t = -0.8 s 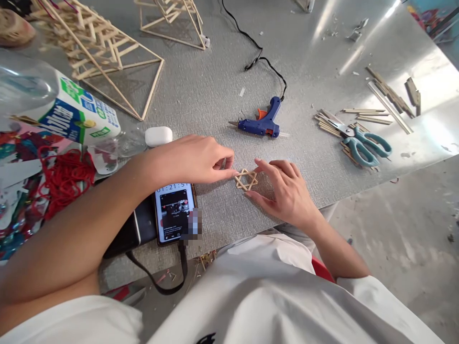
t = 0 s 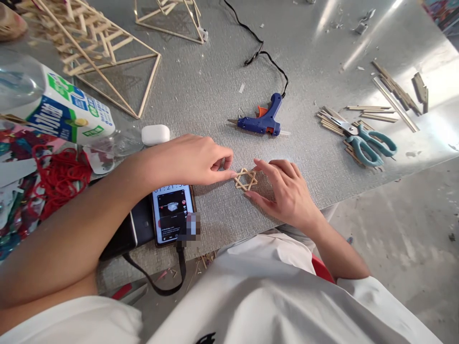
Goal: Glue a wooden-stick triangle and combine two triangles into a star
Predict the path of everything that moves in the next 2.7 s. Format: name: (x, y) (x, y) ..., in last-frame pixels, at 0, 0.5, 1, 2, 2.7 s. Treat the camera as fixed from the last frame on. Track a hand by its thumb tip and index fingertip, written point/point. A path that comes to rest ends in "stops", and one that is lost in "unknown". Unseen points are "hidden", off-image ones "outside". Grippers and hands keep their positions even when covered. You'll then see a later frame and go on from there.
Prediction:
left hand: (233, 174)/(218, 173) (225, 179)/(226, 173) stops

